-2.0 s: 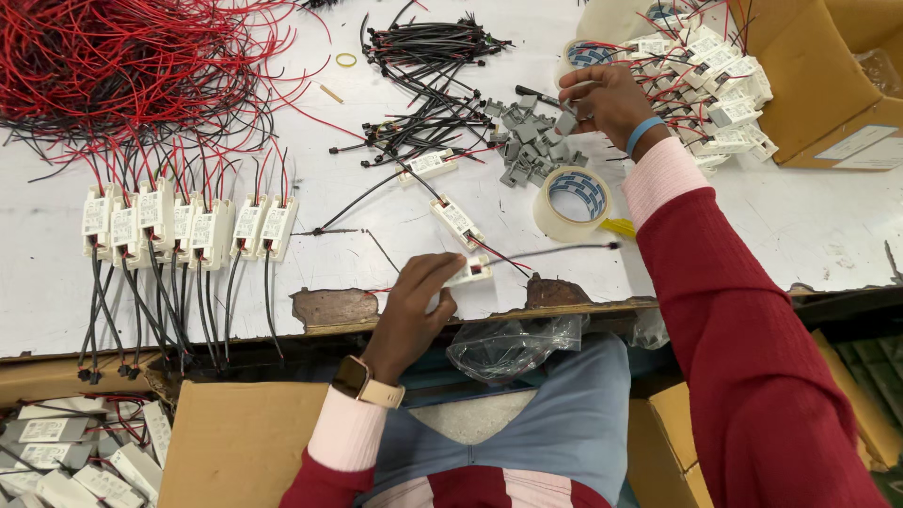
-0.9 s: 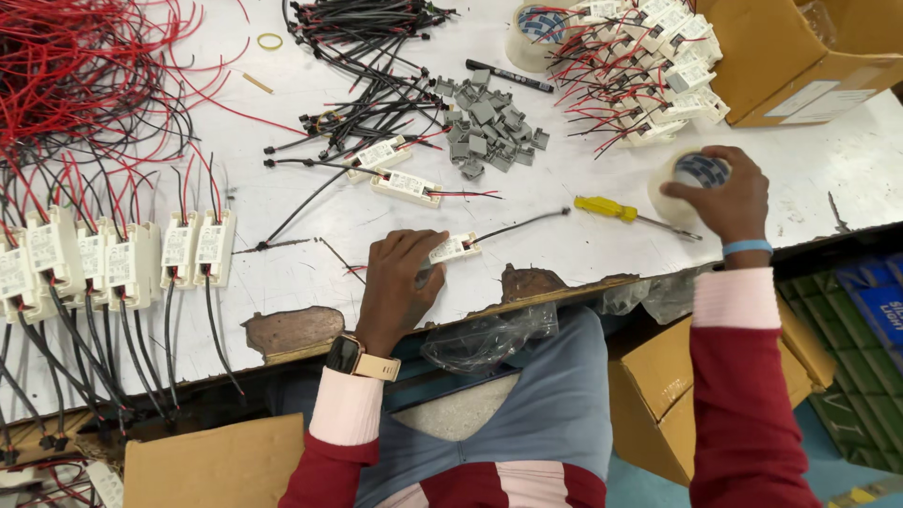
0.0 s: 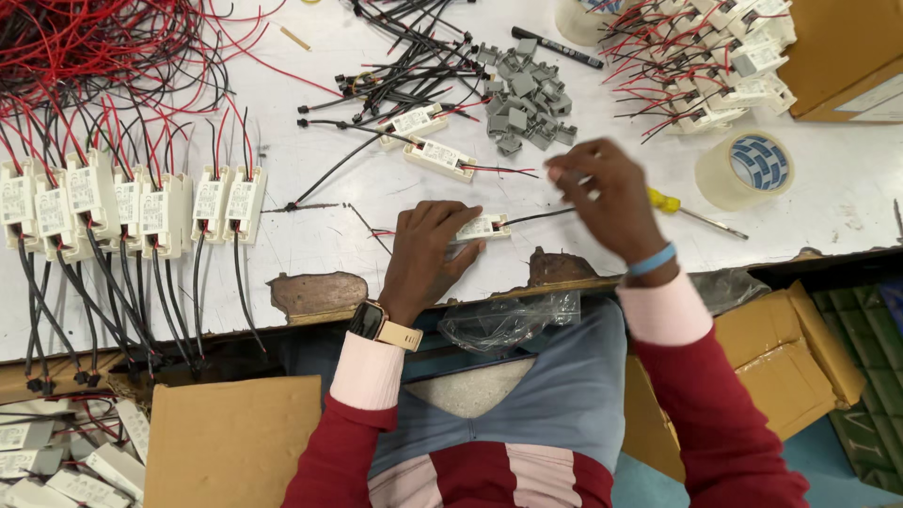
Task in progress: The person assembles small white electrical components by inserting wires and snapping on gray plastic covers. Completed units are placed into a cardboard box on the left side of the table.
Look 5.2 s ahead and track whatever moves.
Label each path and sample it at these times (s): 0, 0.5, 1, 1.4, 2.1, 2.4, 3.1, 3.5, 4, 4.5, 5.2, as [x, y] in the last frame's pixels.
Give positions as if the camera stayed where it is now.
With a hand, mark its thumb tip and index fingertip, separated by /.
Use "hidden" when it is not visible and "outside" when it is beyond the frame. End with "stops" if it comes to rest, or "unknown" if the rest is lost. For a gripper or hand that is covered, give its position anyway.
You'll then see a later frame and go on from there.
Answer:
white wired module: [478, 229] [465, 231] [467, 234] [468, 235] [468, 236] [467, 234] [469, 237] [471, 241] [473, 253] [479, 252] [471, 240]
gray plastic cover: [576, 181] [492, 219] [498, 230] [497, 230] [497, 231] [494, 229] [496, 233] [497, 235] [503, 241] [508, 247] [493, 239]
left hand: [479, 248]/[476, 212] [477, 250]/[471, 213] [476, 253]/[474, 217] [475, 255]/[473, 219] [476, 254]/[473, 218] [475, 253]/[472, 218] [479, 256]/[473, 221] [482, 261]/[476, 225] [485, 272]/[474, 242] [485, 273]/[478, 242] [467, 258]/[467, 239]
right hand: [555, 175]/[552, 167] [479, 241]/[504, 226] [498, 246]/[503, 226] [498, 249]/[498, 224] [496, 247]/[493, 217] [497, 243]/[494, 221] [506, 245]/[497, 228] [506, 241]/[495, 215] [445, 151]/[440, 151] [626, 124]/[586, 97] [571, 209]/[566, 206]

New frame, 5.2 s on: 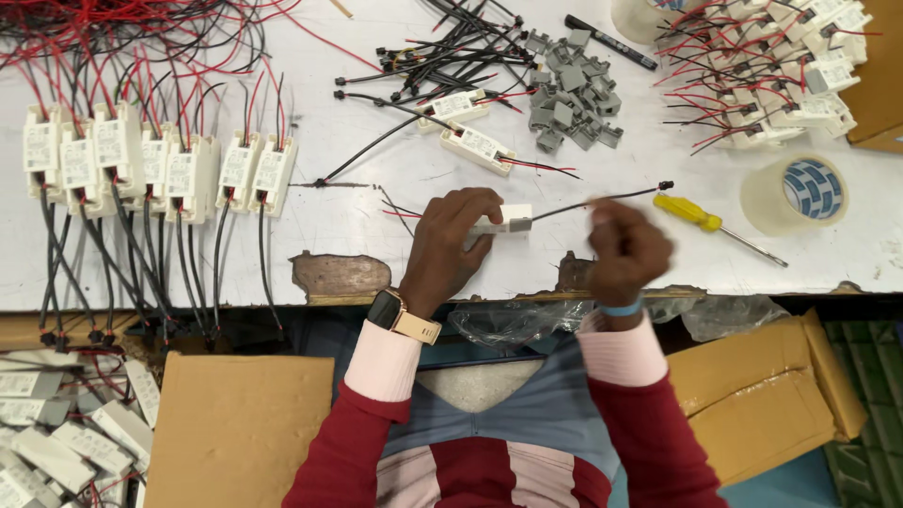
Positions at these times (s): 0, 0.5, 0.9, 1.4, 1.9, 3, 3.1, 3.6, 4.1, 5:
white wired module: [497, 220] [282, 277] hidden hidden hidden hidden hidden hidden hidden hidden
white wired module: [272, 175] [272, 175] [272, 175] [265, 152] [448, 244] [471, 239] [471, 238] [476, 241] stops
white wired module: [237, 171] [237, 171] [237, 171] [227, 146] [446, 216] [464, 208] [466, 212] [461, 212] [451, 200] [451, 200]
gray plastic cover: [519, 222] [314, 232] hidden hidden hidden hidden hidden hidden hidden hidden
gray plastic cover: hidden hidden hidden hidden hidden [529, 221] [513, 225] [511, 220] [502, 233] [506, 241]
left hand: [489, 238]/[493, 219] [295, 314]/[317, 296] outside [282, 167]/[227, 133] [447, 270]/[456, 202] [477, 259]/[479, 233] [479, 258]/[479, 232] [483, 265]/[484, 232] [486, 262]/[485, 228] [490, 266]/[487, 227]
right hand: [607, 200]/[602, 196] [527, 215]/[519, 204] [519, 224]/[510, 213] [528, 216]/[518, 205] [551, 200]/[546, 187] [525, 228]/[516, 216] [517, 229]/[513, 212] [508, 243]/[506, 205] [505, 254]/[510, 228] [512, 267]/[511, 244]

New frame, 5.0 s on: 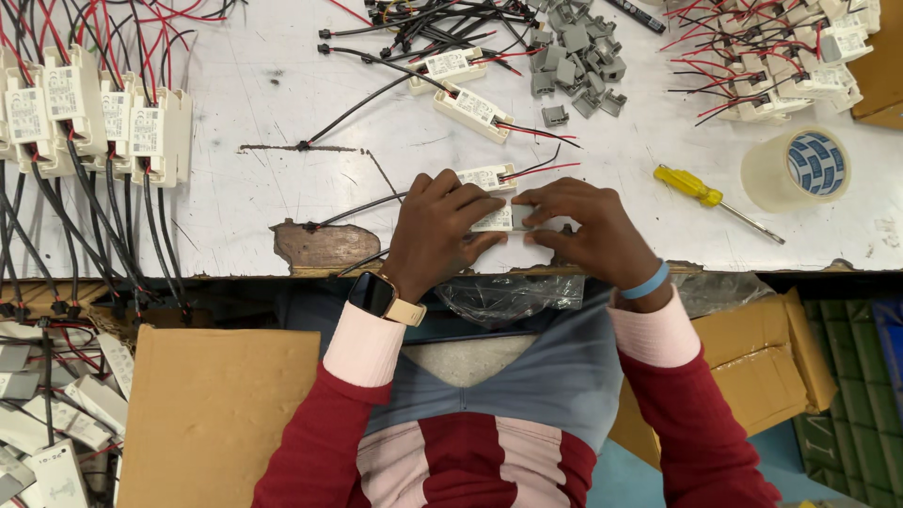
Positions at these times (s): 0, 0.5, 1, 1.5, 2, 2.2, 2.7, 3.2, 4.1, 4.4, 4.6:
white wired module: [491, 217] [492, 220] [492, 222] [493, 223] [595, 203] [503, 234] [482, 236] [488, 233] [486, 218] stops
gray plastic cover: [522, 217] [523, 220] [524, 223] [523, 226] [622, 235] [492, 268] [474, 251] [458, 235] [460, 225] stops
gray plastic cover: hidden hidden hidden hidden hidden hidden hidden [548, 193] [516, 216] stops
right hand: [526, 245]/[527, 221] [435, 172]/[452, 96] [497, 115]/[534, 52] [565, 158]/[566, 146] [614, 245]/[651, 233] [489, 278]/[513, 269] [524, 120]/[547, 114] [556, 189]/[553, 168] [508, 238]/[519, 203] stops

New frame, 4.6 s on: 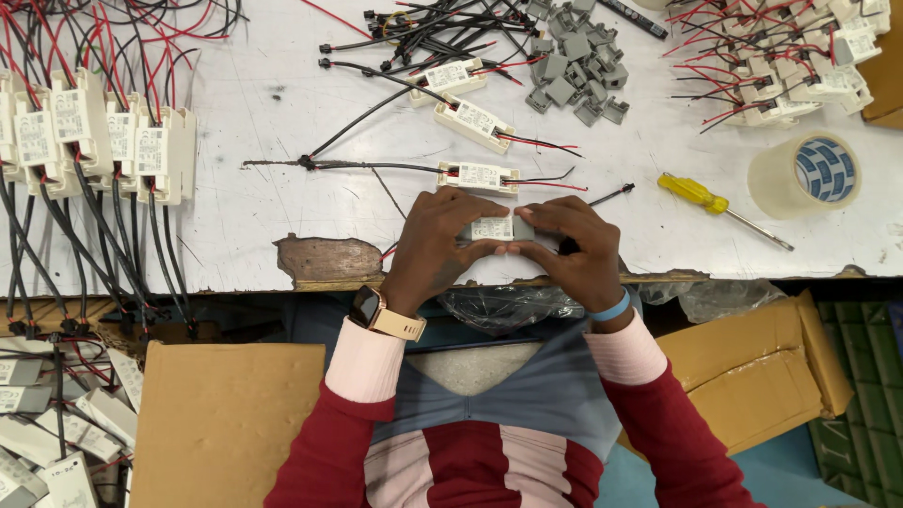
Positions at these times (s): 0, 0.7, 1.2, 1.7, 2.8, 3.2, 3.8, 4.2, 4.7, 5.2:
white wired module: [491, 226] [493, 230] [492, 232] [492, 233] [497, 235] [491, 236] [456, 222] [68, 409] [482, 243] [485, 243]
gray plastic cover: [523, 226] [528, 229] [524, 231] [522, 233] [527, 235] [464, 254] [302, 304] [93, 369] [510, 239] hidden
left hand: [508, 256]/[503, 215] [508, 258]/[507, 216] [507, 260]/[505, 218] [502, 262]/[499, 218] [502, 256]/[494, 221] [508, 262]/[493, 226] [458, 251]/[458, 223] [167, 382]/[8, 373] [493, 265]/[484, 227] [502, 267]/[492, 229]
right hand: [511, 248]/[525, 209] [524, 245]/[531, 216] [527, 251]/[531, 226] [681, 168]/[746, 127] [646, 107]/[652, 97] [495, 129]/[488, 123] [532, 215]/[532, 216] [535, 189]/[538, 194] [746, 181]/[690, 211] [489, 153]/[469, 184]

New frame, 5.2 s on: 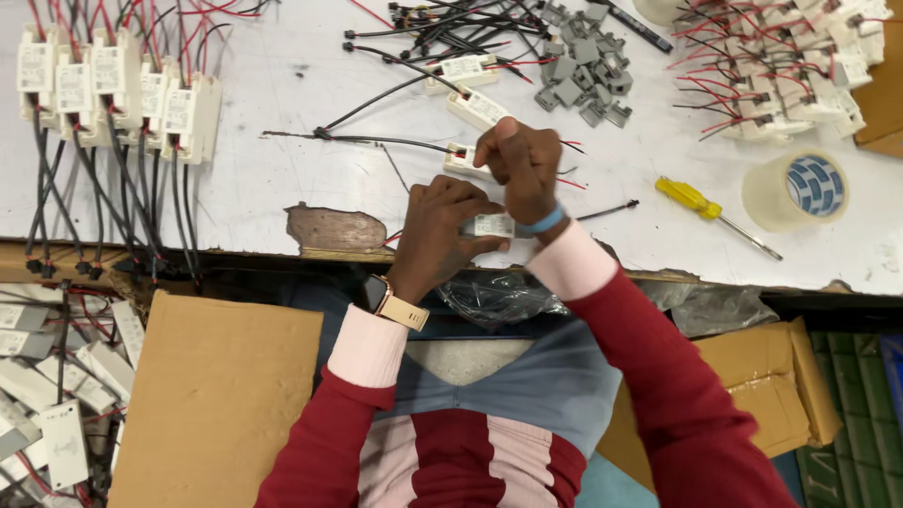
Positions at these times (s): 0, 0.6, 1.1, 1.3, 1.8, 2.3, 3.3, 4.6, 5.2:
white wired module: [492, 224] [471, 212] outside outside hidden hidden hidden hidden hidden
white wired module: [468, 161] [468, 161] [468, 161] [468, 161] [468, 161] [502, 173] [505, 178] hidden [506, 184]
left hand: [507, 248]/[500, 211] [480, 235]/[475, 209] [23, 390]/outside outside [210, 234]/[190, 214] [496, 195]/[499, 159] [503, 201]/[515, 162] [509, 208]/[509, 171] [511, 206]/[513, 168]
right hand: [500, 132]/[481, 164] [496, 217]/[497, 198] [506, 196]/[503, 188] [494, 200]/[499, 196] [474, 210]/[477, 196] [596, 116]/[585, 98] [531, 201]/[535, 174] [460, 111]/[467, 67] [502, 97]/[519, 50]

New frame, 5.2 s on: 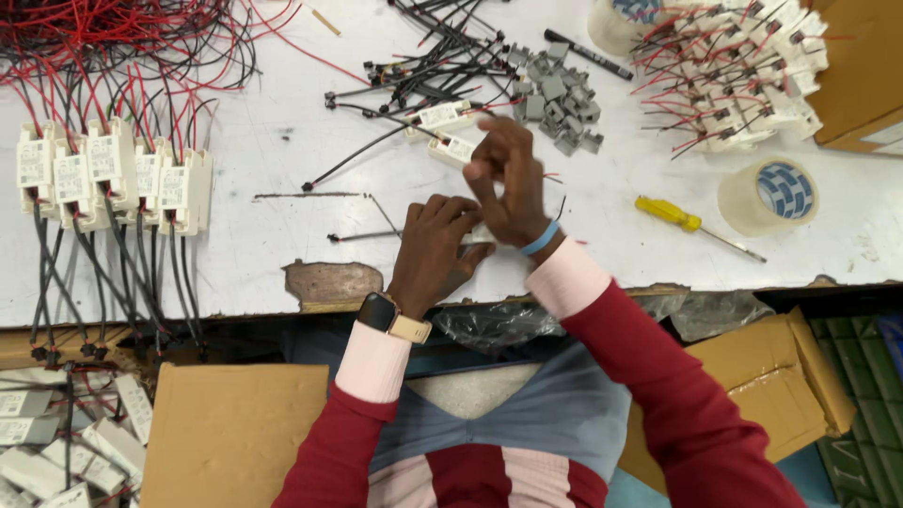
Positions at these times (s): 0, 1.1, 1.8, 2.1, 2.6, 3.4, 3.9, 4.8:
white wired module: [481, 233] [460, 235] [485, 240] [481, 233] [474, 234] [474, 235] [469, 241] [468, 248]
gray plastic cover: hidden [456, 264] [453, 252] [453, 247] [451, 239] [451, 241] [457, 241] hidden
gray plastic cover: hidden hidden hidden [630, 172] [502, 228] [502, 233] hidden hidden
left hand: [490, 251]/[486, 216] [468, 264]/[432, 206] [478, 262]/[478, 223] [479, 253]/[483, 209] [487, 256]/[485, 219] [488, 257]/[486, 219] [491, 261]/[473, 214] [494, 263]/[476, 230]
right hand: [466, 159]/[474, 117] [594, 165]/[598, 147] [653, 133]/[662, 129] [637, 187]/[649, 160] [503, 246]/[503, 222] [511, 245]/[499, 221] [462, 140]/[446, 111] [420, 161]/[429, 134]

